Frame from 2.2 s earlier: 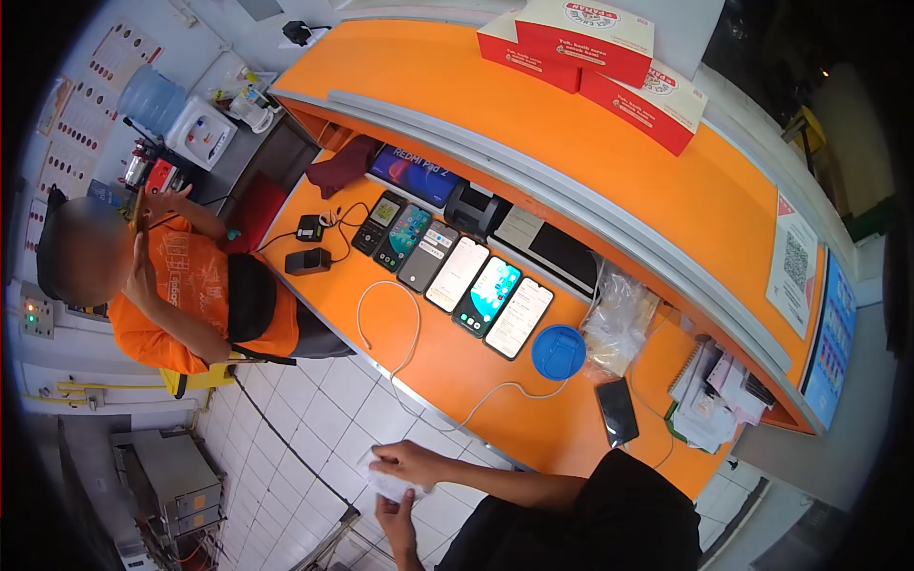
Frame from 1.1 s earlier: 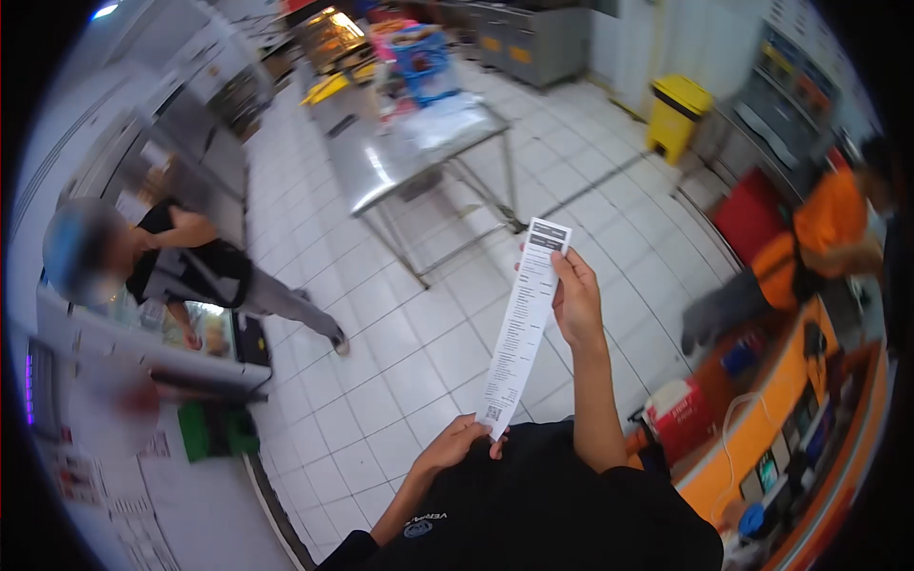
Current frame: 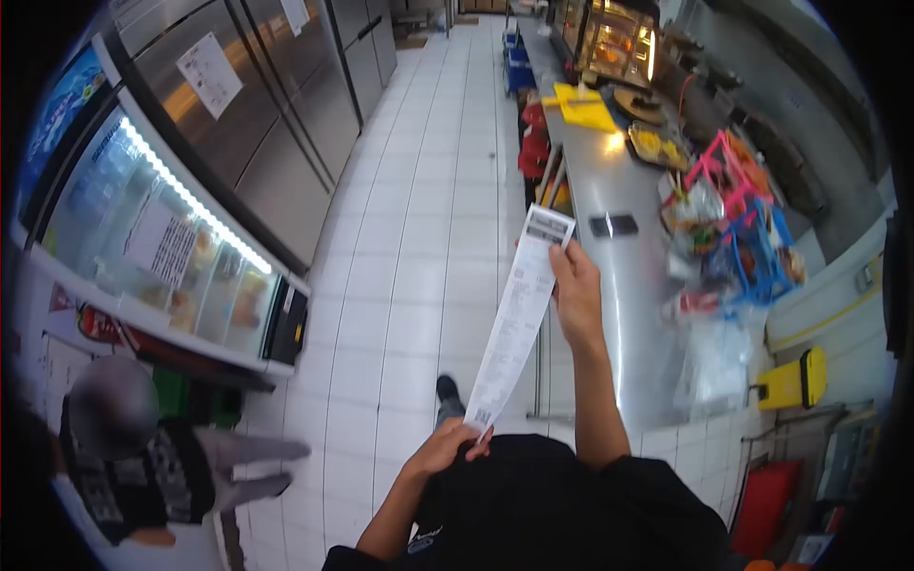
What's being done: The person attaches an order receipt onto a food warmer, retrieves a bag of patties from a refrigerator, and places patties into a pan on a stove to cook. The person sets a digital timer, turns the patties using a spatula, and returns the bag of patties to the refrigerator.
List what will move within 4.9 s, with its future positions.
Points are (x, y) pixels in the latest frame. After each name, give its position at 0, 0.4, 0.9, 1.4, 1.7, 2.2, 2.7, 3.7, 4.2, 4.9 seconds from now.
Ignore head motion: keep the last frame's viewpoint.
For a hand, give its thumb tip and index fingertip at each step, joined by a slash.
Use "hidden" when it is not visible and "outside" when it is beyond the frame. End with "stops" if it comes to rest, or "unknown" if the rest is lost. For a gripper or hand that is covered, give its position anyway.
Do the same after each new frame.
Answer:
long white order receipt: (520, 317) (479, 124) (468, 34) (511, 10) outside outside outside hidden hidden hidden
steel refrigerator door: (297, 50) (297, 50) (297, 50) (297, 50) (297, 50) (297, 50) (297, 50) (297, 50) (297, 50) (353, 1)
left hand: (477, 431)/(485, 439) (438, 200)/(445, 209) (446, 65)/(452, 68) (487, 35)/(488, 39) (517, 11)/(522, 9) outside outside outside (463, 101)/(468, 108) (328, 119)/(324, 128)
right hand: (555, 243)/(536, 236) (503, 84)/(495, 84) (482, 13)/(479, 15) outside outside outside outside (449, 68)/(449, 75) (292, 68)/(289, 64) (364, 14)/(374, 8)

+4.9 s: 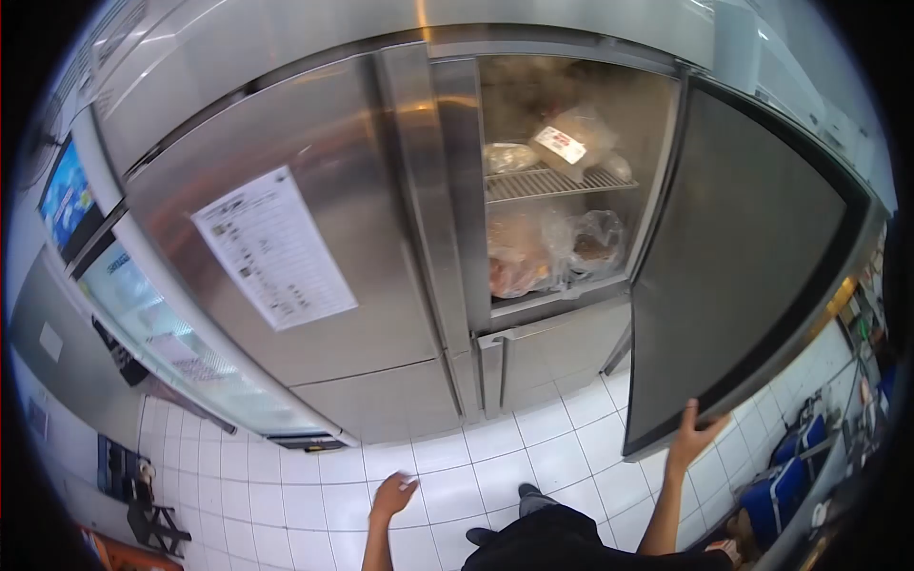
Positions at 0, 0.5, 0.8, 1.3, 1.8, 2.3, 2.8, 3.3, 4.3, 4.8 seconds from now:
steel refrigerator door: (743, 264) (763, 262) (758, 249) (756, 246) (760, 255) (757, 257) (597, 185) (710, 215) hidden hidden
clear plastic bag of patties: (576, 143) (599, 130) (578, 139) (558, 129) (561, 249) (523, 419) (553, 455) (735, 392) (840, 315) (848, 303)
left hand: (418, 483)/(409, 479) (628, 162)/(623, 142) (599, 147)/(593, 130) (556, 115)/(549, 117) (518, 233)/(519, 241) (489, 434)/(499, 422) (523, 445)/(528, 443) unknown
right hand: (696, 402)/(727, 398) (765, 405)/(779, 412) (771, 395)/(778, 405) (778, 391)/(777, 402) (775, 409)/(783, 411) (704, 424)/(732, 421) (605, 361)/(608, 339) unknown

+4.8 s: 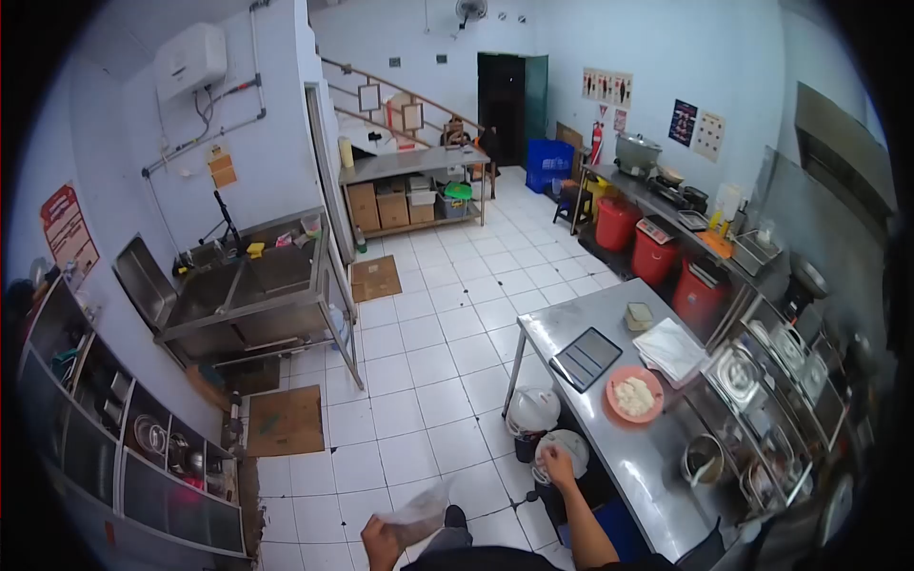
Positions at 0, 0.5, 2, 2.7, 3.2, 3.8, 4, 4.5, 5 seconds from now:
clear plastic bag of patties: (418, 515) hidden (580, 190) (632, 178) (650, 176) (652, 180) (653, 178) (658, 182) (669, 183)
black stove knob: hidden hidden hidden (674, 157) (683, 205) (684, 211) (684, 205) stops

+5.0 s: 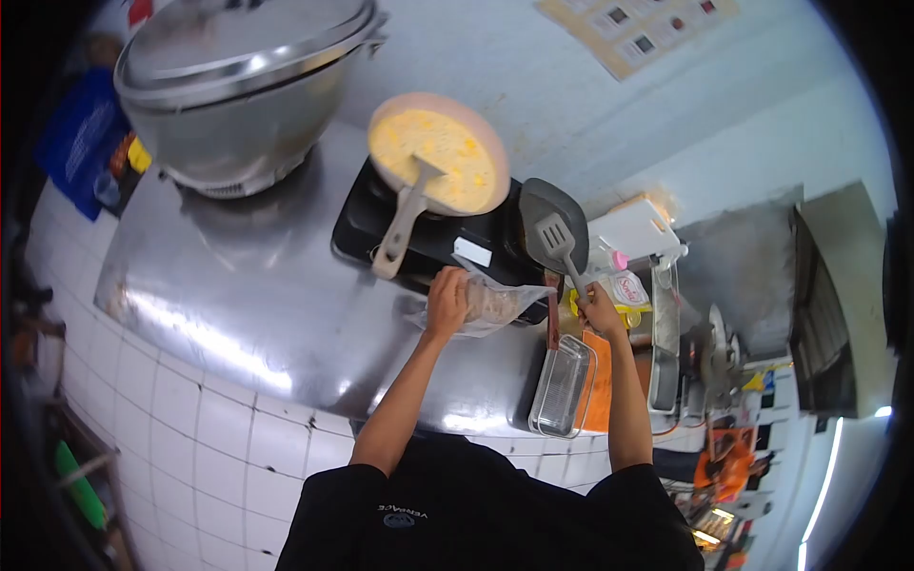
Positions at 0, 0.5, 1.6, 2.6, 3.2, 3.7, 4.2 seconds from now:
clear plastic bag of patties: (487, 304) (490, 304) (480, 307) (493, 318) (504, 323) (506, 323) (500, 317)
gray slotted spatula: (564, 254) (588, 264) (612, 274) (601, 278) (605, 278) (587, 378) (576, 375)
left hand: (464, 277)/(464, 276) (461, 281)/(459, 280) (447, 290)/(452, 284) (471, 297)/(477, 286) (492, 316)/(478, 283) (494, 322)/(470, 280) (500, 344)/(474, 283)
right hand: (576, 296)/(578, 296) (587, 316)/(593, 306) (620, 300)/(621, 297) (588, 323)/(582, 327) (591, 323)/(583, 328) (562, 407)/(561, 412) (553, 412)/(558, 416)

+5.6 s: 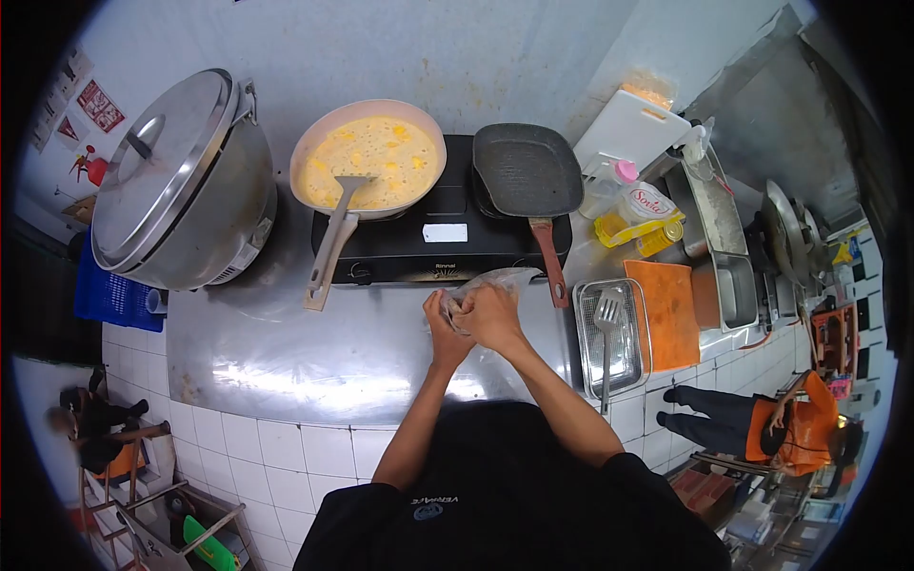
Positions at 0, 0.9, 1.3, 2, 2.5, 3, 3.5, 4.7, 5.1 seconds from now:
round raw patty: hidden hidden (445, 307) (523, 191) stops
round raw patty: hidden hidden hidden hidden hidden (455, 312) (525, 157) (527, 165) (527, 165)
left hand: (481, 319)/(440, 290) (460, 313)/(435, 289) (469, 316)/(435, 288) (463, 323)/(434, 286) (470, 321)/(444, 296) (467, 321)/(441, 296) (468, 323)/(438, 295) (461, 306)/(446, 276) (460, 303)/(450, 276)
right hand: (458, 318)/(468, 313) (455, 308)/(457, 303) (461, 304)/(467, 297) (518, 206)/(522, 202) (467, 310)/(471, 305) (466, 316)/(470, 305) (536, 156)/(539, 157) (555, 268)/(569, 264) (569, 343)/(572, 340)

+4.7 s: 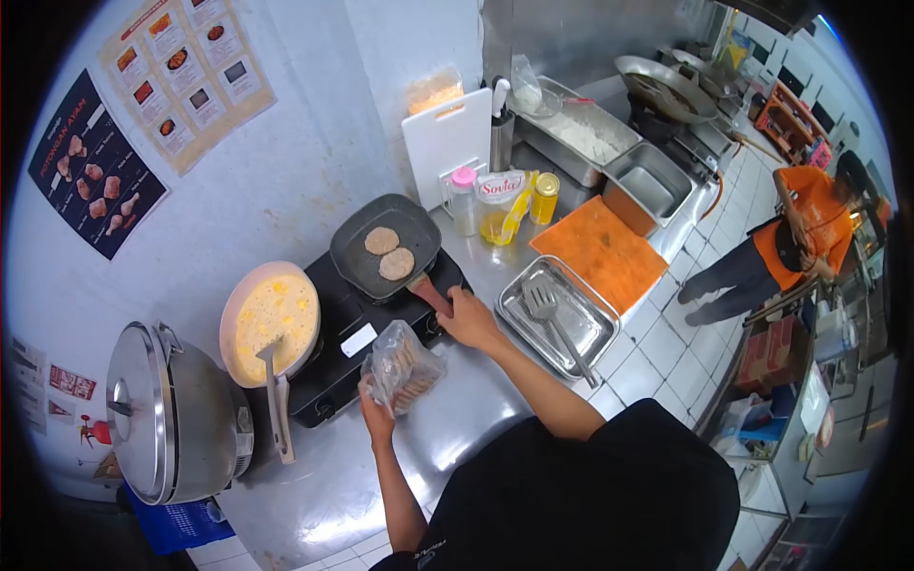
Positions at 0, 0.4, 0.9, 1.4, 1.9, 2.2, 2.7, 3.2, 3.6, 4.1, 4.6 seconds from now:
small white digital timer: hidden hidden hidden (711, 164) (711, 164) (711, 164) (711, 164) (707, 167) (711, 175) (625, 367) (587, 451)
left hand: (400, 390)/(373, 376) (396, 389)/(375, 374) (397, 385)/(373, 370) (404, 383)/(357, 364) (413, 404)/(369, 404) (455, 420)/(430, 428) (574, 358)/(559, 363) (592, 402)/(582, 414) (633, 412)/(622, 435) (637, 374)/(597, 360) (599, 456)/(558, 448)
right hand: (440, 315)/(454, 301) (497, 364)/(500, 359) (563, 342)/(578, 330) (499, 414)/(503, 406) (552, 411)/(552, 414) (653, 300)/(644, 306) (708, 173)/(714, 171) (706, 171)/(711, 165) (711, 177)/(708, 170) (636, 363)/(614, 359) (598, 445)/(575, 441)

